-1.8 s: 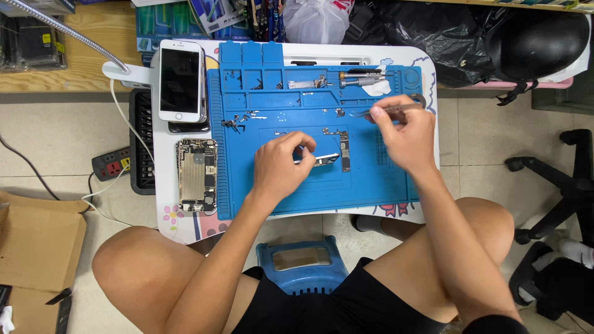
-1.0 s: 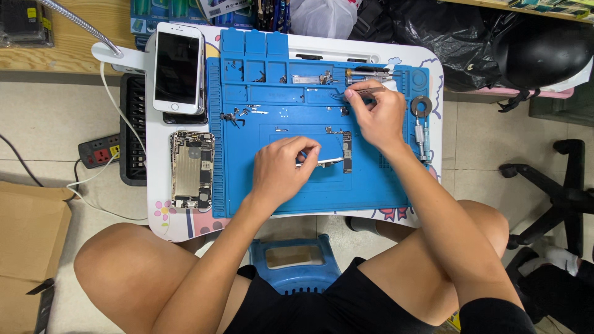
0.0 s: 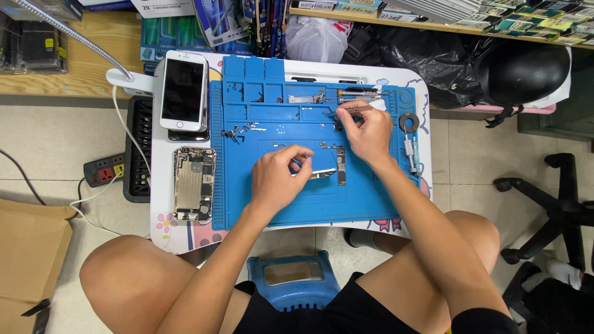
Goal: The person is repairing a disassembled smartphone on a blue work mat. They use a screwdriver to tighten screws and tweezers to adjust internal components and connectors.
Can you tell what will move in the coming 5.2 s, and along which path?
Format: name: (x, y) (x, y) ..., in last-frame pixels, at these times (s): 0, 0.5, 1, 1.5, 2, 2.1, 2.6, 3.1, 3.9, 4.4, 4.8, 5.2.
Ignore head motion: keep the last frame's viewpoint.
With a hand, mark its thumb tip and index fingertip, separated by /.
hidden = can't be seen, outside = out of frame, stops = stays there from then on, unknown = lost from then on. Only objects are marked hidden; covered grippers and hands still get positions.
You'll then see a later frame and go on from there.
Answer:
metal tweezers: (353, 110) (365, 145) (354, 155) (354, 151) (402, 140) (416, 154) (387, 152) (369, 142) stops
light blue precision screwdriver: (417, 158) (417, 158) (417, 158) (417, 158) (417, 158) (417, 158) (417, 158) (417, 158) (417, 158) (423, 152) (455, 142) (385, 155)
left hand: (310, 161)/(313, 156) (313, 161)/(316, 146) (313, 166)/(320, 162) (316, 167)/(322, 165) (313, 166)/(316, 163) stops
right hand: (341, 110)/(338, 109) (350, 144)/(344, 149) (339, 151)/(334, 156) (341, 150)/(335, 153) (385, 140)/(382, 135) (401, 151)/(399, 146) (389, 151)/(385, 140) (366, 145)/(366, 135) (426, 150)/(429, 152) (421, 155)/(426, 157) (447, 135)/(438, 138) (366, 151)/(374, 151)

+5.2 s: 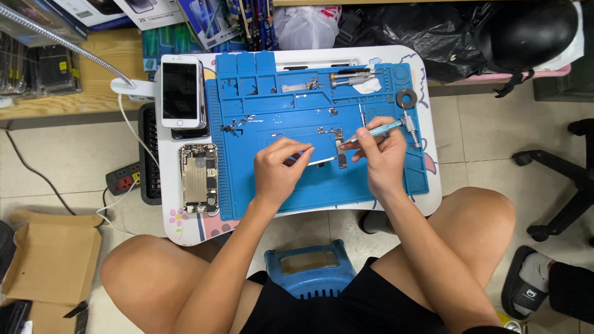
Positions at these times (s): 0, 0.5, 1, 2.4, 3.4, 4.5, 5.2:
light blue precision screwdriver: (379, 131) (350, 137) (347, 137) (352, 129) (337, 155) (318, 161) (315, 162)
left hand: (309, 149)/(312, 144) (309, 147)/(312, 143) (310, 148)/(313, 144) (306, 168)/(308, 150) (298, 165)/(302, 156) (295, 163)/(302, 157) (294, 163)/(303, 155)
right hand: (360, 129)/(369, 129) (331, 137)/(334, 139) (331, 136)/(333, 138) (342, 124)/(339, 127) (354, 141)/(348, 147) (312, 154)/(315, 161) (310, 156)/(313, 162)

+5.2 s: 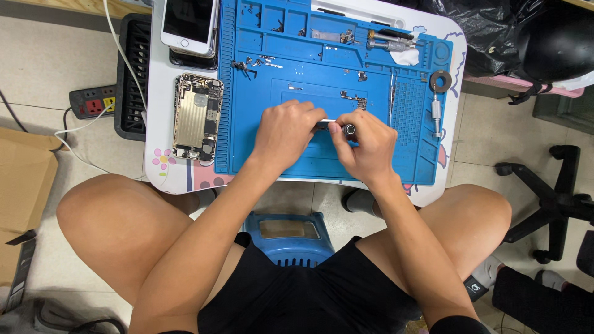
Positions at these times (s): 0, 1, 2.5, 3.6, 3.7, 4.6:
light blue precision screwdriver: (345, 129) (334, 119) (327, 119) hidden hidden (339, 114)
left hand: (307, 126)/(321, 119) (309, 126)/(317, 119) (309, 127)/(309, 118) stops
right hand: (335, 121)/(336, 129) (333, 111)/(331, 111) (328, 105)/(327, 108) (319, 100)/(331, 98) (325, 97)/(331, 96) (333, 113)/(324, 106)

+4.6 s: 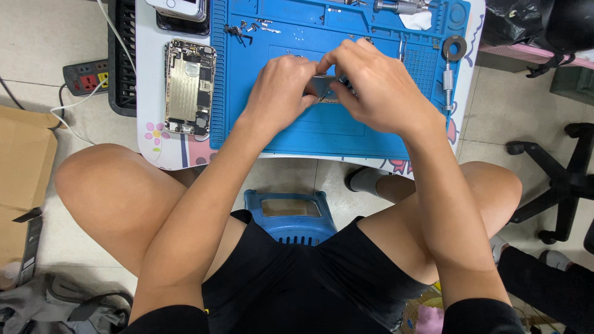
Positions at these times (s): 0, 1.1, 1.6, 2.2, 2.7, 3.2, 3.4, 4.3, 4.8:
right hand: (336, 81)/(326, 73) (341, 71)/(331, 65) (328, 67)/(331, 66) (333, 69)/(331, 68) (335, 69)/(337, 69) (329, 68)/(329, 62) (323, 71)/(331, 62) (329, 74)/(326, 67) (330, 75)/(330, 72)

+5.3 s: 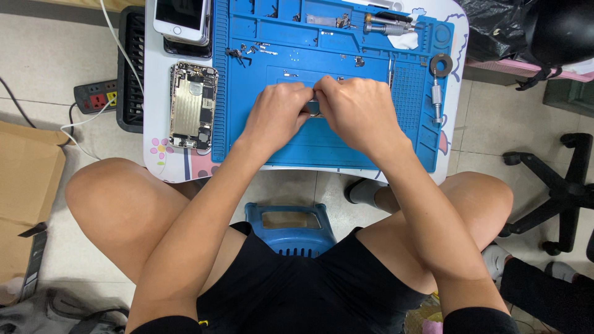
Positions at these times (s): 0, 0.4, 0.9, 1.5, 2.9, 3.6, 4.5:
light blue precision screwdriver: hidden (359, 107) (383, 135) (313, 146) (396, 113) (370, 120) (361, 118)
opened smartphone with raised white screen: (314, 109) (323, 109) (324, 112) (325, 112) (325, 111) (316, 113) (331, 113)
left hand: (300, 113)/(303, 109) (302, 115)/(305, 108) (293, 112)/(315, 104) (296, 109)/(317, 100) (320, 127)/(321, 103) (331, 124)/(323, 102) (335, 31)/(333, 37)
right hand: (324, 90)/(328, 95) (356, 101)/(351, 96) (374, 129)/(365, 147) (311, 137)/(310, 120) (385, 88)/(375, 96) (346, 108)/(347, 105) (345, 107)/(349, 111)

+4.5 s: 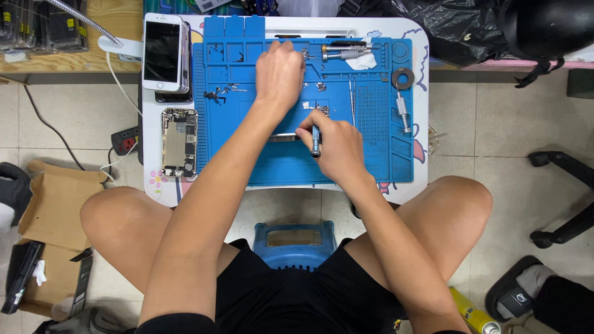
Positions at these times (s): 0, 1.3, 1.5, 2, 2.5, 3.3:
light blue precision screwdriver: (316, 139) (315, 138) (314, 136) (312, 138) (331, 110) (322, 112)
left hand: (298, 65)/(296, 71) (290, 71)/(299, 64) (277, 90)/(282, 97) (270, 112)/(272, 118) (270, 114)/(271, 118) (275, 116)/(275, 118)
right hand: (299, 131)/(304, 134) (298, 131)/(303, 132) (299, 129)/(301, 129) (298, 130)/(296, 129) (350, 91)/(319, 104) (313, 96)/(306, 111)

